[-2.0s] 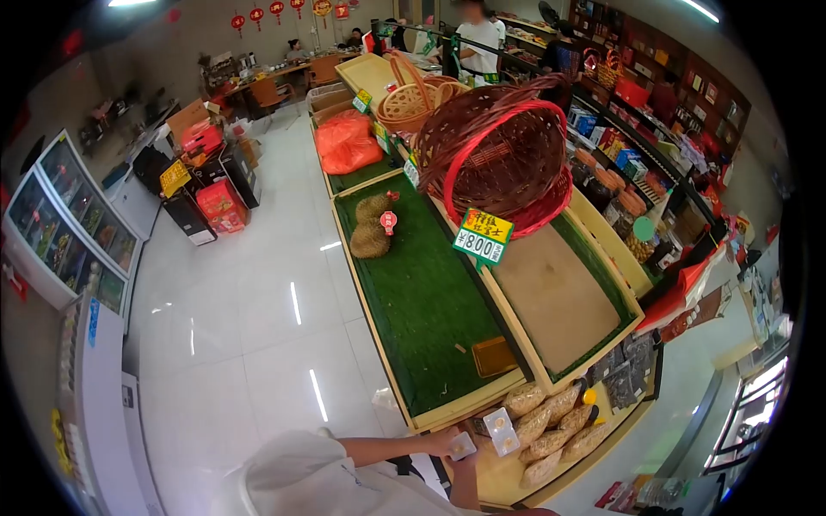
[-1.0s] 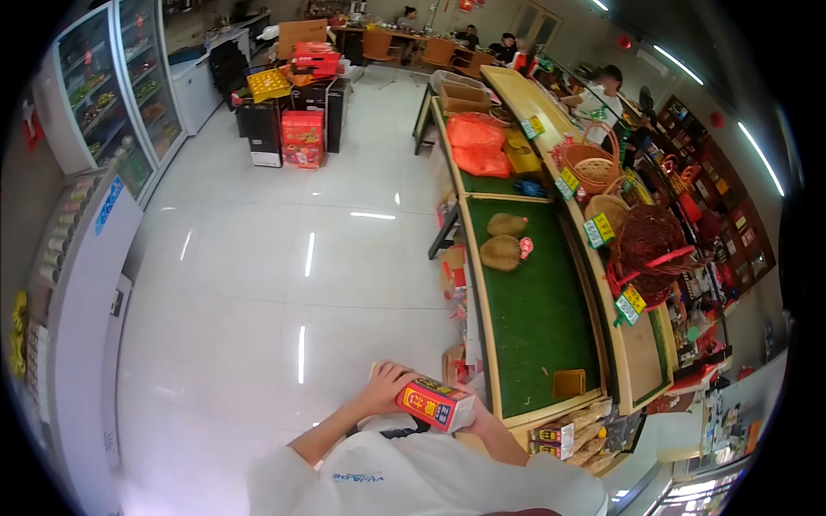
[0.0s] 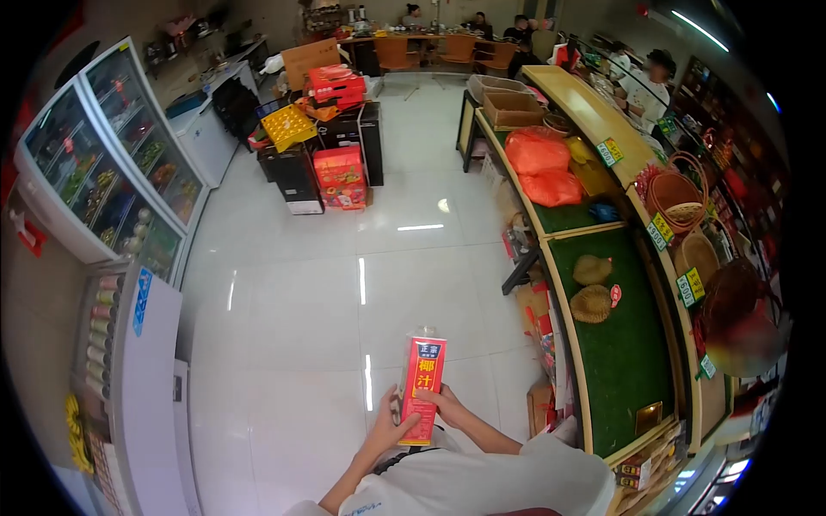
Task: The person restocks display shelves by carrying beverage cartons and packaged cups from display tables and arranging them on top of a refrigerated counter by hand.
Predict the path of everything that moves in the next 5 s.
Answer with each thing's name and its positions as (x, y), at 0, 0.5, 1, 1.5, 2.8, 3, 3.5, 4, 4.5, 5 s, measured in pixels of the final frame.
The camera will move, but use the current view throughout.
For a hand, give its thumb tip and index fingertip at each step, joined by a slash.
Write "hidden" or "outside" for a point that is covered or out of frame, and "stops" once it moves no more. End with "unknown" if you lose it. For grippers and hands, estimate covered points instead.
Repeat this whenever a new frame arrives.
red and blue coconut juice carton: (421, 388) (323, 367) (210, 354) (176, 319) (95, 411) (87, 415) (95, 430) stops
left hand: (419, 415)/(399, 391) (321, 395)/(320, 373) (216, 375)/(214, 360) (178, 333)/(179, 326) (98, 415)/(98, 423) (95, 419)/(88, 424) (100, 431)/(93, 435) stops
right hand: (418, 393)/(416, 384) (313, 372)/(321, 360) (200, 359)/(210, 348) (168, 318)/(180, 315) (94, 410)/(101, 412) (90, 415)/(97, 417) (95, 429)/(103, 430) (98, 433)/(103, 429) (95, 442)/(93, 438) (94, 443)/(92, 440)

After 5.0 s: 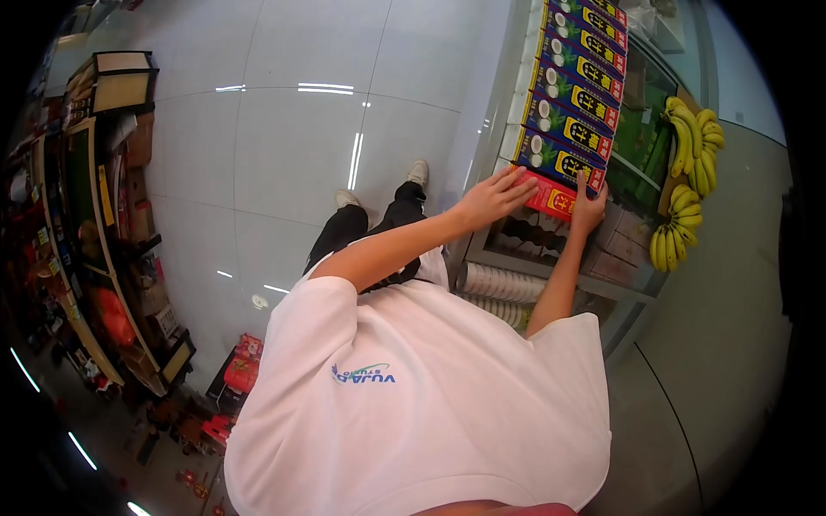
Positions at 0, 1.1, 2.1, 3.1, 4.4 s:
right hand: (583, 173)/(600, 180) (587, 177)/(602, 184) (584, 176)/(602, 183) (584, 173)/(604, 183) (239, 193)/(236, 184)

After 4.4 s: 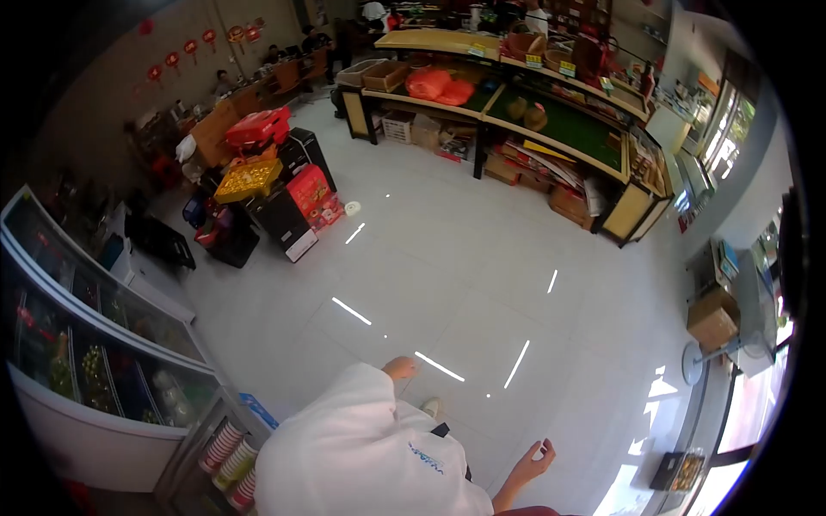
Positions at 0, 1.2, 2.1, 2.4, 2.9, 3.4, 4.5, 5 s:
left hand: (415, 370)/(412, 368) (466, 300)/(462, 302) (451, 275)/(449, 280) (454, 265)/(450, 270) (502, 221)/(498, 225) (538, 194)/(535, 196) (535, 179)/(536, 181) (562, 164)/(559, 169)
right hand: (541, 446)/(548, 443) (574, 376)/(573, 380) (565, 260)/(565, 263) (566, 245)/(565, 248) (590, 228)/(589, 232) (616, 263)/(614, 265) (612, 184)/(612, 188) (631, 209)/(631, 212)

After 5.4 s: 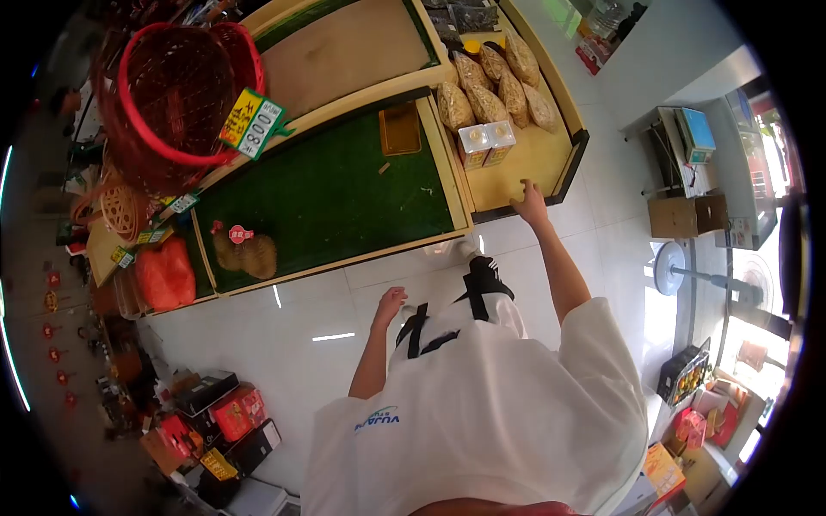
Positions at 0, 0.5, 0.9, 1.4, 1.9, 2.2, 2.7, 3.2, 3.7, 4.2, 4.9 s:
red and blue coconut juice carton: (499, 143) (496, 145) (509, 182) (460, 270) (439, 489) (455, 507) outside outside outside outside outside
left hand: (403, 291)/(405, 289) (484, 205)/(480, 200) (502, 197)/(499, 168) (464, 295)/(426, 276) (459, 494)/(440, 505) outside outside outside outside outside outside
right hand: (513, 202)/(523, 180) (500, 158)/(502, 124) (512, 189)/(513, 164) (472, 299)/(445, 283) outside outside outside outside outside outside outside

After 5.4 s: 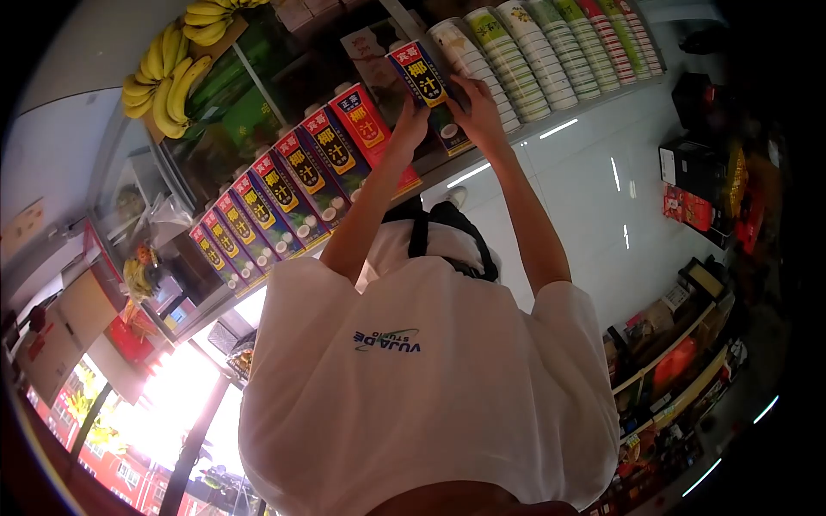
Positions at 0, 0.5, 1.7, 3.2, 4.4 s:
red and blue coconut juice carton: (432, 97) (434, 92) (434, 92) (430, 99) (407, 110)
left hand: (423, 104)/(412, 88) (353, 104)/(347, 81) (381, 86)/(364, 71) (400, 56)/(394, 47) (365, 58)/(371, 68)
right hand: (448, 102)/(454, 86) (393, 198)/(395, 156) (419, 178)/(421, 156) (450, 144)/(462, 125) (445, 163)/(446, 142)

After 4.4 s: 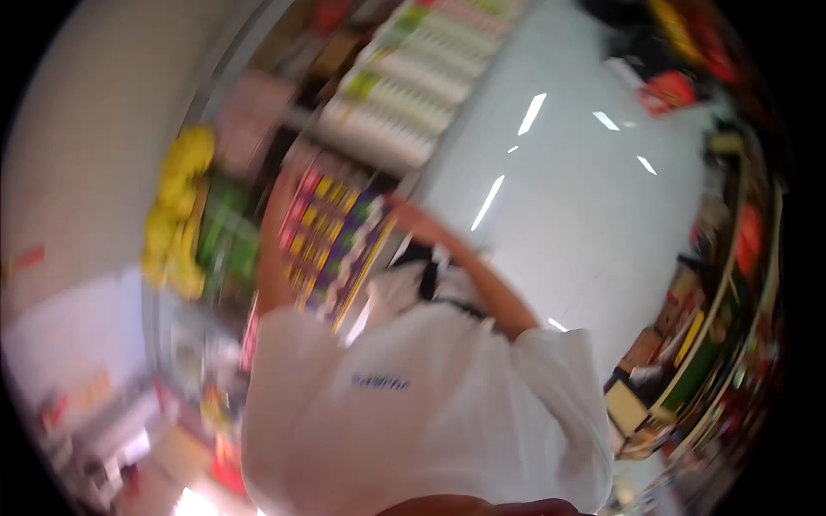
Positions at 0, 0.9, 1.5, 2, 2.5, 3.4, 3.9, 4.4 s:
left hand: (290, 178)/(302, 181) (598, 293)/(604, 293) (583, 235)/(577, 230) (638, 278)/(632, 272) (659, 310)/(655, 304) (677, 367)/(673, 364) (663, 420)/(662, 420) (659, 429)/(664, 428)
right hand: (394, 220)/(389, 202) (516, 398)/(513, 392) (578, 366)/(570, 365) (614, 363)/(602, 365) (604, 382)/(599, 379) (625, 417)/(619, 416) (663, 430)/(659, 435) (658, 433)/(664, 434)

